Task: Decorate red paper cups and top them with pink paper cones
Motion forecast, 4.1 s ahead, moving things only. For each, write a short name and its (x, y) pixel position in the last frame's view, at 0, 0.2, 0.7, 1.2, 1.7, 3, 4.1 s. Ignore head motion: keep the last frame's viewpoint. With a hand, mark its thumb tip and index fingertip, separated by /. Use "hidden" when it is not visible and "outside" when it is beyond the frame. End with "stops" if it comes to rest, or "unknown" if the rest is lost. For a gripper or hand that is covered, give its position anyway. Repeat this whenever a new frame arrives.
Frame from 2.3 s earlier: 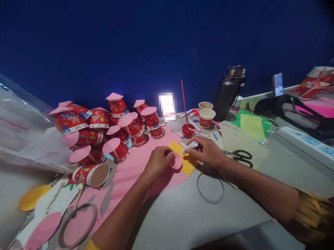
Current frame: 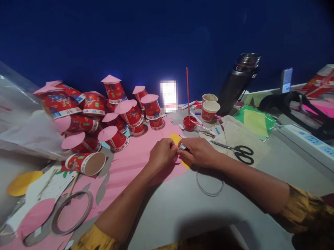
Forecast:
white glue stick: (182, 146) (181, 146) (191, 138) (184, 146) (187, 143) (191, 136) (189, 140)
pink paper cone: (177, 158) (177, 158) (178, 151) stops
right hand: (179, 151)/(183, 152) (179, 151)/(183, 152) (187, 140)/(187, 141) (181, 150)/(184, 152) (183, 147)/(185, 148) (187, 139)/(187, 141) (186, 143)/(186, 145)

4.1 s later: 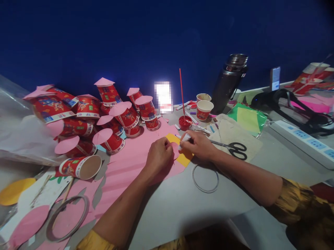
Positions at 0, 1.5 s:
white glue stick: (184, 140) (179, 146)
right hand: (182, 143)/(182, 144) (174, 151)/(177, 150)

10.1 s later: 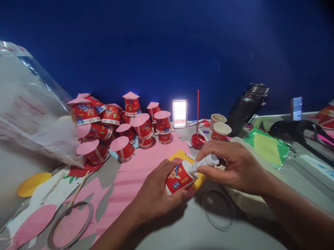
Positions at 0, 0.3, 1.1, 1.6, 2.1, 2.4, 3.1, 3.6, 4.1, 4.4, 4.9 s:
white glue stick: (204, 163) (202, 157) (208, 177) (206, 154) (204, 152) (204, 160) (204, 160) (215, 167) (218, 169) (223, 168) (213, 163)
red patterned paper cup: (180, 178) (184, 182) (182, 185) (188, 187) (173, 170) (178, 176) (184, 180) (183, 181) (182, 182) (181, 183) (185, 197)
left hand: (184, 190)/(185, 169) (183, 192)/(187, 170) (188, 199)/(189, 187) (181, 196)/(191, 169) (177, 176)/(175, 157) (185, 187)/(184, 172) (197, 200)/(192, 166) (193, 195)/(191, 169) (191, 188)/(190, 175) (188, 193)/(193, 174) (186, 211)/(199, 186)
right hand: (198, 164)/(198, 163) (198, 158)/(199, 159) (202, 181)/(200, 179) (200, 153)/(202, 156) (198, 148)/(201, 152) (199, 160)/(199, 161) (199, 159)/(198, 160) (209, 172)/(209, 165) (211, 173)/(208, 169) (215, 177)/(213, 171) (210, 171)/(207, 163)

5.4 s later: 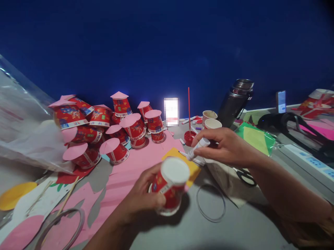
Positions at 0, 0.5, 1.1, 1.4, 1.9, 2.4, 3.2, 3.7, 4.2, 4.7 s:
white glue stick: (198, 148) (226, 120) (199, 147) stops
pink paper cone: (167, 160) (167, 160) (167, 160) (167, 160) (166, 169) (169, 145) (160, 156) (172, 154) stops
red patterned paper cup: (170, 184) (151, 154) (153, 156) (152, 154) (146, 154) (170, 163) (172, 168) stops
left hand: (168, 196)/(176, 170) (151, 153)/(151, 148) (159, 156)/(153, 150) (158, 157)/(149, 148) (156, 158)/(144, 148) (175, 172)/(168, 154) (158, 155)/(150, 162) (164, 155)/(156, 164) (163, 155)/(159, 165) (168, 158)/(161, 165)
right hand: (194, 150)/(193, 148) (224, 121)/(217, 124) (197, 153)/(200, 154) (201, 150)/(205, 151) (173, 158)/(176, 155) (182, 138)/(183, 140) (181, 148)/(178, 146) (178, 145)/(178, 147) (174, 149)/(176, 148) (174, 151)/(176, 149)

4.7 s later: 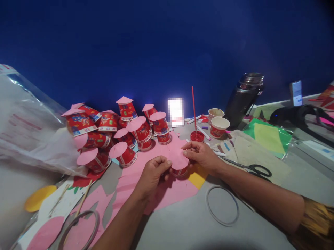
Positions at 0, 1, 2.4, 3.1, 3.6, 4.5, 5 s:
left hand: (175, 160)/(168, 168) (172, 158)/(167, 167) (169, 158)/(175, 149) (176, 162)/(177, 150) (176, 161)/(177, 150) (176, 161)/(177, 149) (179, 167)/(173, 144)
right hand: (181, 153)/(182, 150) (179, 149)/(185, 156) (180, 161)/(181, 149) (179, 164)/(178, 153) (179, 163)/(178, 151) (179, 164)/(176, 151) (187, 154)/(184, 147)

